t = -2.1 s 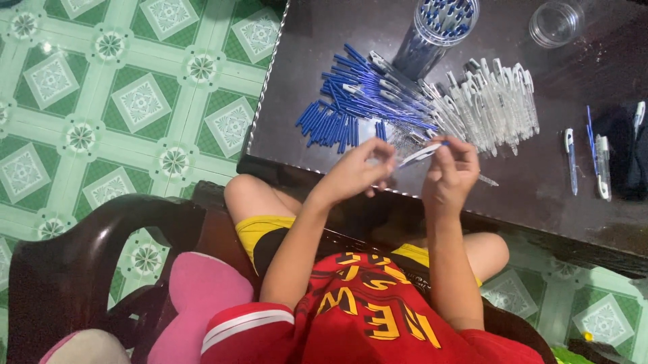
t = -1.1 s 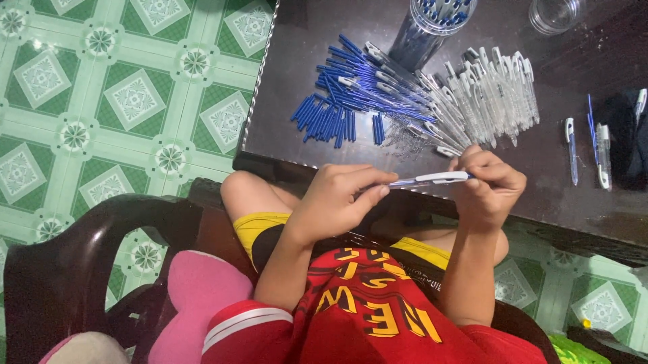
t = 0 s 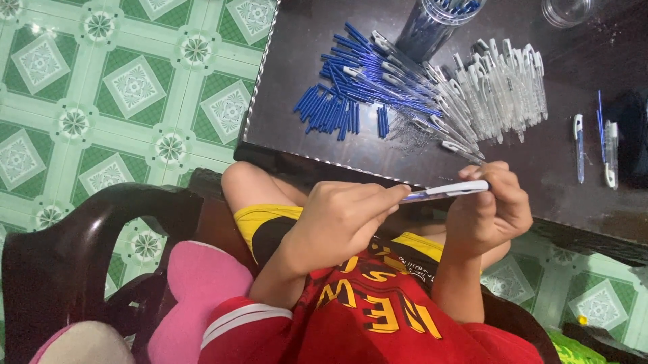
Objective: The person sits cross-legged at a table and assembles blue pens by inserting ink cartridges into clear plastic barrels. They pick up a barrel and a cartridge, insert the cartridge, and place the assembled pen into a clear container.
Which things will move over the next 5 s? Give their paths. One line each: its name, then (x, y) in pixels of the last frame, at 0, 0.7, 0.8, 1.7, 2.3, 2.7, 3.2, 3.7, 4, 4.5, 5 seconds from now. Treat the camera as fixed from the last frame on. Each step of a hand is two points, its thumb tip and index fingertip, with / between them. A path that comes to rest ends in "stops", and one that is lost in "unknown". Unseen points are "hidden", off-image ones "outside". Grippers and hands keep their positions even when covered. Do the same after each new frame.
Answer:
blue pen with clear barrel and white clip: (440, 192) (442, 197) (442, 197) outside hidden hidden hidden hidden hidden hidden hidden
clear pen barrel with white clip: hidden hidden hidden hidden hidden hidden (357, 139) (347, 138) (353, 144) (374, 150) (371, 152)
left hand: (394, 203)/(412, 194) (384, 206)/(403, 193) (384, 206)/(402, 193) (346, 124)/(346, 112) (344, 137)/(344, 131) (358, 139)/(356, 136) (358, 122)/(367, 126) (359, 132)/(360, 130) (367, 140)/(366, 135) (386, 155)/(386, 144) (381, 157)/(383, 146)
right hand: (484, 194)/(488, 177) (493, 201)/(488, 194) (490, 201)/(486, 193) outside (472, 103)/(491, 88) (474, 115)/(481, 118) (364, 172)/(371, 160) (404, 148)/(408, 147) (413, 138)/(417, 137) (398, 135)/(395, 130) (387, 142)/(387, 139)

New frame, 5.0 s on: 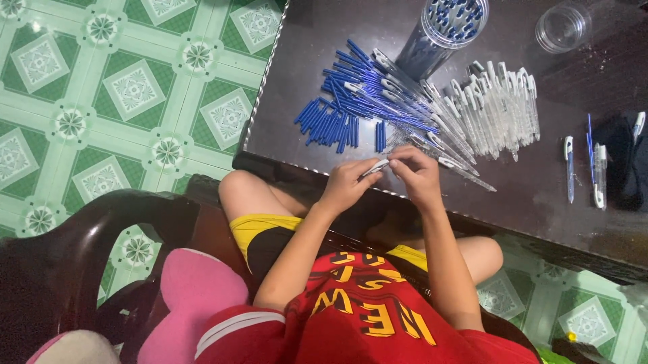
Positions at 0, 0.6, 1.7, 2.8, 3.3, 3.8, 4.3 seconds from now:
clear pen barrel with white clip: (373, 169) (344, 155) (358, 168) (342, 193) (344, 191) (347, 193) (354, 192)
thin blue ink cartridge: hidden hidden (392, 141) (341, 195) hidden hidden hidden
short blue plastic tube: (383, 135) (383, 135) (383, 135) (390, 128) (382, 156) (384, 160) (391, 165)
left hand: (383, 174)/(385, 163) (356, 155)/(352, 144) (371, 168)/(369, 156) (358, 162)/(364, 156) (363, 166)/(371, 163) (367, 169)/(375, 160) (374, 176)/(384, 166)
right hand: (389, 160)/(389, 156) (390, 113)/(390, 112) (415, 121)/(417, 121) (390, 138)/(397, 137) (391, 158)/(379, 152) (387, 157)/(381, 151) (393, 161)/(389, 158)

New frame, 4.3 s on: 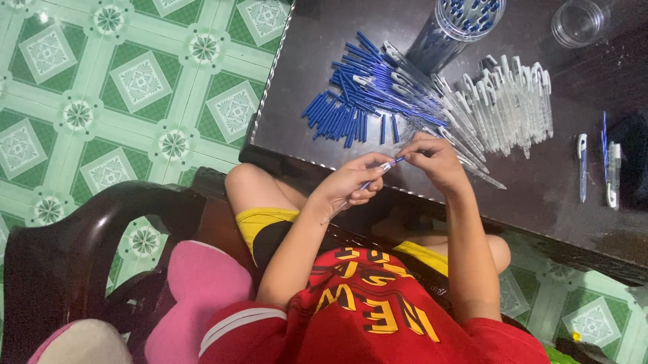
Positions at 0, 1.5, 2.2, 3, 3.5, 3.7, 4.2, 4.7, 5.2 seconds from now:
clear pen barrel with white clip: (361, 186) (396, 188) (394, 178) (474, 10) hidden hidden hidden hidden hidden
clear pen barrel with white clip: hidden hidden hidden hidden hidden hidden hidden (374, 181) (355, 175)
short blue plastic tube: (399, 160) hidden (415, 159) hidden hidden hidden hidden hidden hidden
left hand: (382, 170)/(393, 161) (390, 191)/(402, 182) (389, 176)/(403, 165) (362, 141)/(364, 136) (360, 147)/(363, 143) (364, 150)/(367, 148) (371, 157)/(372, 156) (376, 160)/(382, 159) (355, 155)/(360, 156)
right hand: (402, 156)/(397, 152) (418, 173)/(412, 149) (412, 170)/(404, 144) outside (488, 93)/(493, 87) (484, 109)/(487, 109) (477, 108)/(480, 107) (375, 180)/(379, 176) (412, 145)/(417, 139)

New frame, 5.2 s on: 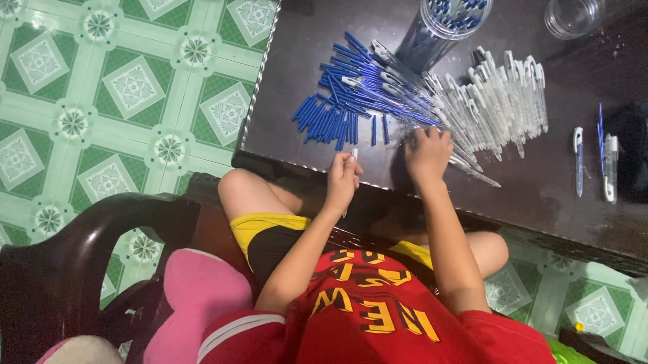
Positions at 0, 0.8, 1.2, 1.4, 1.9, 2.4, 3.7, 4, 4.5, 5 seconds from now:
clear pen barrel with white clip: (350, 177) (370, 161) (376, 169) (374, 165) (365, 155) (353, 152) (365, 159) (367, 159) (370, 161) (371, 164)
thin blue ink cartridge: hidden hidden hidden hidden hidden hidden (391, 131) (391, 134) (388, 141) (404, 141)
left hand: (350, 156)/(355, 157) (371, 161)/(378, 148) (380, 169)/(384, 154) (374, 164)/(378, 156) (362, 153)/(365, 147) (354, 152)/(359, 147) (364, 158)/(372, 146) (365, 159)/(375, 147) (367, 160)/(378, 150) (368, 163)/(381, 152)
right hand: (408, 143)/(412, 137) (392, 146)/(390, 141) (386, 160)/(381, 159) (379, 158)/(379, 150) (390, 111)/(392, 109) (395, 110)/(397, 106) (426, 101)/(429, 101) (423, 102)/(427, 100) (411, 116)/(415, 116) (450, 112)/(452, 111)

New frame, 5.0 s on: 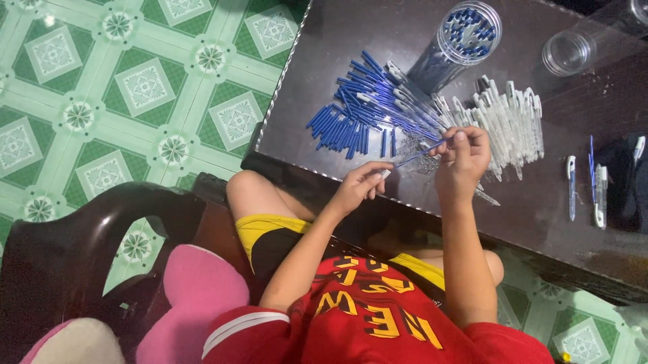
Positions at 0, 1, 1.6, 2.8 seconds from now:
clear pen barrel with white clip: (383, 175) (382, 175) (364, 163) (379, 172)
short blue plastic tube: (393, 143) (393, 143) (394, 135) (400, 159)
left hand: (381, 174)/(393, 164) (382, 173)/(389, 168) (366, 165)/(373, 158) (379, 171)/(389, 163)
right hand: (462, 131)/(463, 130) (385, 168)/(387, 170) (396, 144)/(402, 144) (409, 155)/(398, 153)

